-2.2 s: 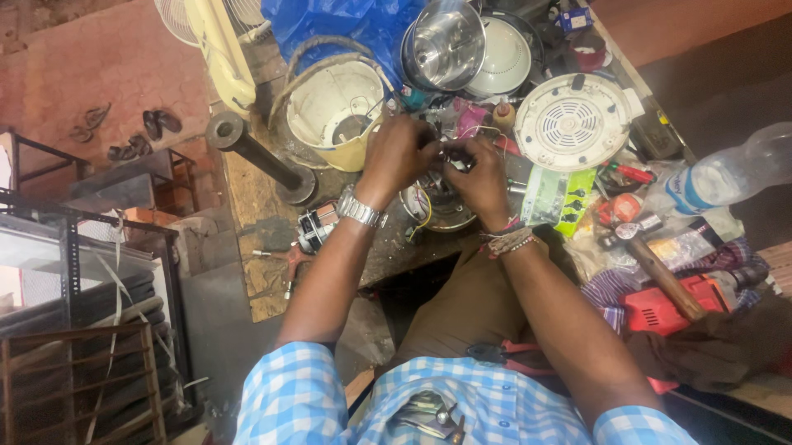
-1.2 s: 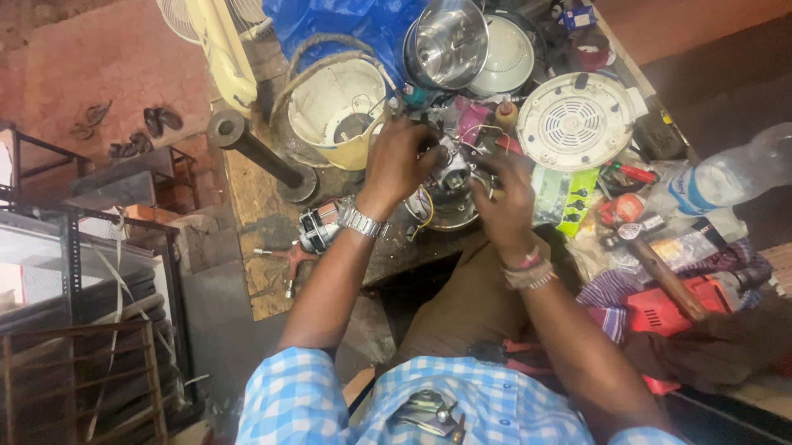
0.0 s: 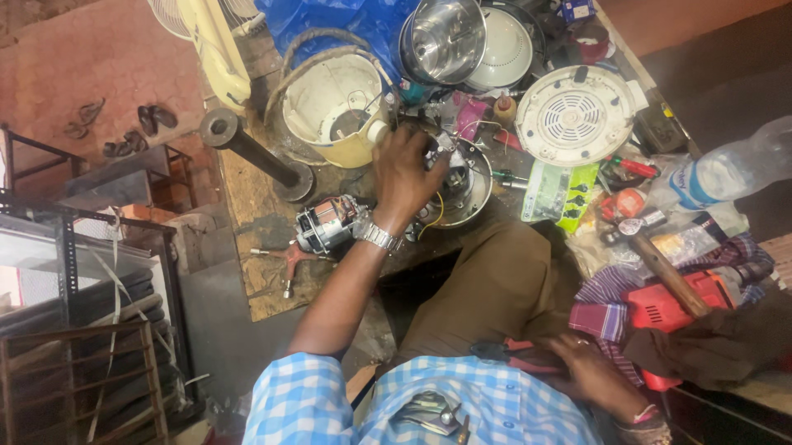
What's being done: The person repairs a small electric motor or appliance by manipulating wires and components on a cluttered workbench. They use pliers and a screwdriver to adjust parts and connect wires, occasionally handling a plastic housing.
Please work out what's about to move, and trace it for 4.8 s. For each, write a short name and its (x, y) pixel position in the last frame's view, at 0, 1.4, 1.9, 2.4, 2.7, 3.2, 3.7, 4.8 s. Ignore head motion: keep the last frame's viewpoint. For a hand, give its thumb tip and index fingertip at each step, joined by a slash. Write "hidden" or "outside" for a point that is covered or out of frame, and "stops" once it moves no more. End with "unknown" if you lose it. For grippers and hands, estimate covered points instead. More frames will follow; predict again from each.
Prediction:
red-handled pliers: (520, 355) (491, 167) (490, 166) (487, 170) (479, 180) (602, 206) (619, 208) (607, 200)
left hand: (447, 157)/(429, 146) (453, 186)/(429, 125) (452, 187)/(428, 125) (454, 189)/(427, 126) (453, 189)/(428, 127) (424, 203)/(399, 155) (463, 188)/(394, 134) (447, 169)/(399, 133)
right hand: (547, 381)/(536, 336) (532, 202)/(512, 167) (530, 198)/(511, 166) (514, 204)/(505, 177) (488, 206)/(498, 189) (605, 234)/(607, 210) (564, 219)/(569, 194) (476, 199)/(492, 164)

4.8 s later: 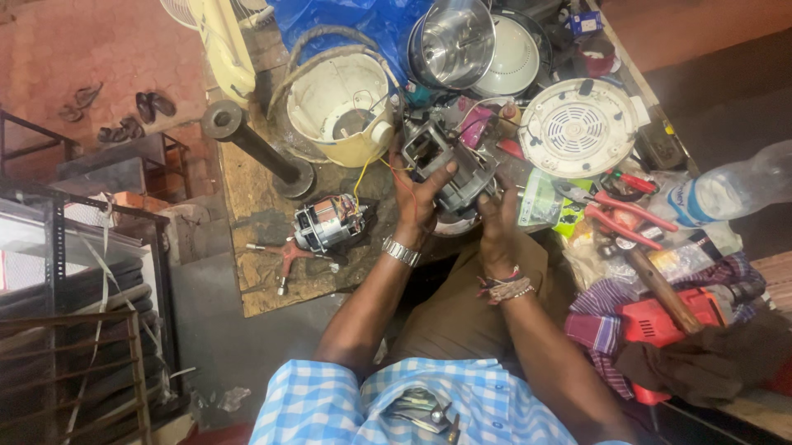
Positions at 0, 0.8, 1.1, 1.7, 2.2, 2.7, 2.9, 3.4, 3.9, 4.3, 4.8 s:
silver electric motor with yellow wire: (445, 164) (451, 167) (451, 166) (449, 172) (434, 146) (446, 162) (446, 168) (444, 171) (442, 171) (422, 141) hidden
round cream plastic housing top: (455, 222) (455, 222) (455, 222) (455, 222) (455, 222) (455, 222) (455, 222) (455, 222) (484, 206) (462, 190) (498, 157)
left hand: (452, 168)/(405, 130) (457, 171)/(409, 128) (458, 172)/(409, 128) (457, 173)/(411, 133) (466, 174)/(394, 113) (470, 196)/(405, 128) (466, 200)/(410, 129) (461, 201)/(404, 137) (460, 204)/(419, 151) (445, 170)/(396, 130) (433, 167)/(451, 151)
right hand: (480, 200)/(496, 166) (475, 207)/(504, 169) (478, 208)/(502, 172) (480, 209)/(502, 175) (487, 232)/(523, 205) (486, 232)/(520, 203) (486, 231)/(515, 202) (486, 231)/(513, 200) (456, 230)/(501, 175) (443, 215)/(482, 175) (442, 215)/(456, 164)

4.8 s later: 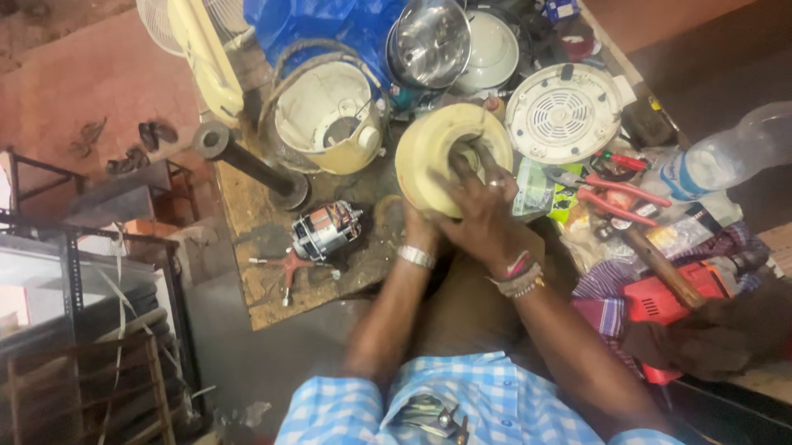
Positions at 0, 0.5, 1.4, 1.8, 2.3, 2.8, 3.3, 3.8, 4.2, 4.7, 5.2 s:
round cream plastic housing top: (450, 158) (446, 144) (406, 153) (427, 151) (416, 157) (402, 161) (395, 165) (396, 165) (396, 167) (387, 173) (382, 176)
left hand: (421, 169)/(438, 151) (434, 172)/(459, 149) (477, 200)/(459, 166) (433, 178)/(460, 166) (431, 182)/(451, 170) (465, 196)/(461, 182) (432, 181)/(444, 177) (433, 183)/(453, 172) (429, 183)/(451, 171) (423, 181)/(449, 167) (421, 183)/(448, 171)
right hand: (433, 215)/(441, 164) (443, 223)/(467, 127) (443, 208)/(452, 120) (452, 196)/(464, 112) (429, 199)/(439, 113) (426, 199)/(434, 114) (430, 204)/(436, 116) stops

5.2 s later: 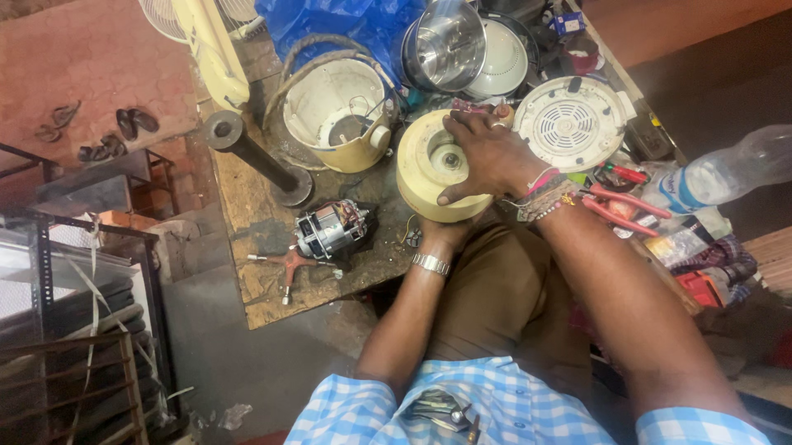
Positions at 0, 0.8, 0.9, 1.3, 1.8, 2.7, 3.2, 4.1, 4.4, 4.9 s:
silver electric motor with yellow wire: hidden hidden hidden hidden (413, 176) (447, 170) (434, 166) (410, 140) (431, 157) (435, 170)
round cream plastic housing top: (449, 166) (451, 166) (450, 167) (450, 167) (460, 188) (448, 190) (455, 203) (448, 188) stops
left hand: (429, 183)/(457, 174) (435, 182)/(458, 172) (457, 183)/(458, 167) (431, 182)/(455, 170) (418, 184)/(429, 176) (462, 206)/(415, 155) (459, 200)/(412, 146) (445, 166)/(377, 115) (460, 182)/(393, 130) (458, 201)/(401, 140)
right hand: (445, 205)/(451, 118) (447, 207)/(451, 119) (447, 208)/(450, 121) (452, 211)/(448, 123) (479, 238)/(482, 150) (455, 233)/(490, 185) (472, 212)/(484, 193) (486, 194)/(488, 181) (512, 210)/(518, 200) (507, 212)/(513, 204)

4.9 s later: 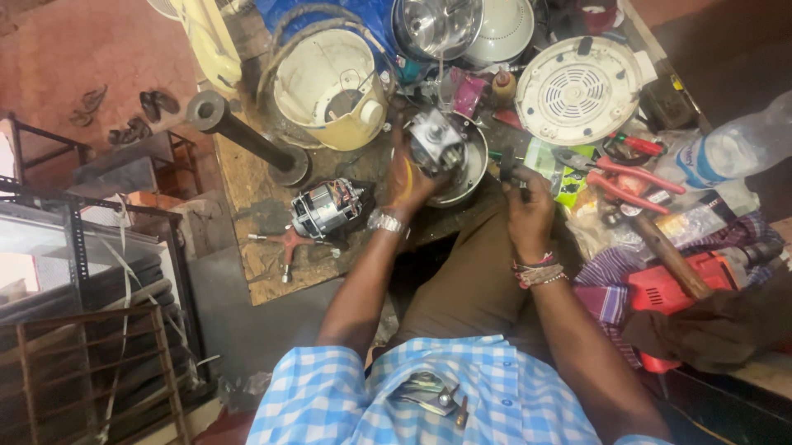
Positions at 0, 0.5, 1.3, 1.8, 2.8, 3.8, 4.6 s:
red-handled pliers: (611, 178) (611, 178) (611, 178) (611, 178) (611, 178) (655, 179) (735, 173)
white round vented base cover: (578, 90) (578, 90) (578, 90) (578, 90) outside stops
dark round ring: (516, 180) (487, 177) (455, 198) (428, 212) (434, 219) (471, 225) (539, 175)
green and clear plastic packet: (556, 169) (556, 169) (556, 169) (556, 169) (556, 169) (556, 169) (578, 151)
left hand: (455, 171)/(394, 109) (438, 207)/(412, 192) (463, 211)/(451, 174) (434, 199)/(441, 198) (446, 217)/(440, 214) (471, 220)/(470, 196) (543, 166)/(537, 156)
right hand: (507, 182)/(513, 173) (493, 195)/(492, 179) (476, 212)/(482, 189) (559, 153)/(566, 139) (566, 33)/(581, 7) (637, 191)/(644, 167) (609, 136)/(606, 115)

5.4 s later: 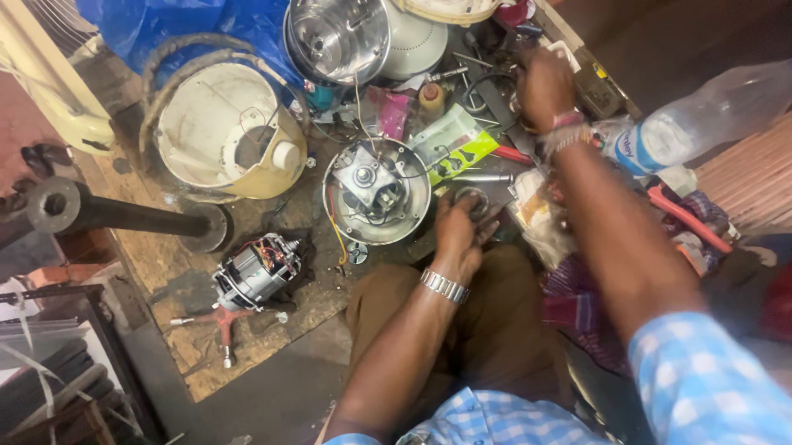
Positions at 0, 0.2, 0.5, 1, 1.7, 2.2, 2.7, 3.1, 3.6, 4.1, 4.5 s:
dark round ring: (469, 203) (472, 200) (478, 197) (476, 196) (479, 194) (478, 192) (466, 177) (468, 203) (463, 198) stops
pink utility knife: hidden hidden hidden hidden hidden (494, 55) (520, 107) (519, 204) (501, 222) stops
left hand: (474, 199)/(464, 187) (474, 195)/(464, 185) (481, 194)/(474, 182) (480, 191)/(472, 180) (481, 192)/(472, 179) (481, 189)/(472, 176) (454, 174)/(461, 171) (491, 205)/(473, 208) (467, 191)/(473, 199) (469, 196)/(465, 199) (467, 198)/(467, 198)
right hand: (518, 70)/(519, 64) (499, 62)/(500, 58) (487, 74)/(482, 67) (501, 69)/(510, 64) (509, 74)/(513, 64) (497, 69)/(516, 53) (536, 107)/(534, 107) (523, 222)/(522, 211) (504, 237)/(504, 212) (509, 236)/(514, 207) (502, 237)/(509, 211)

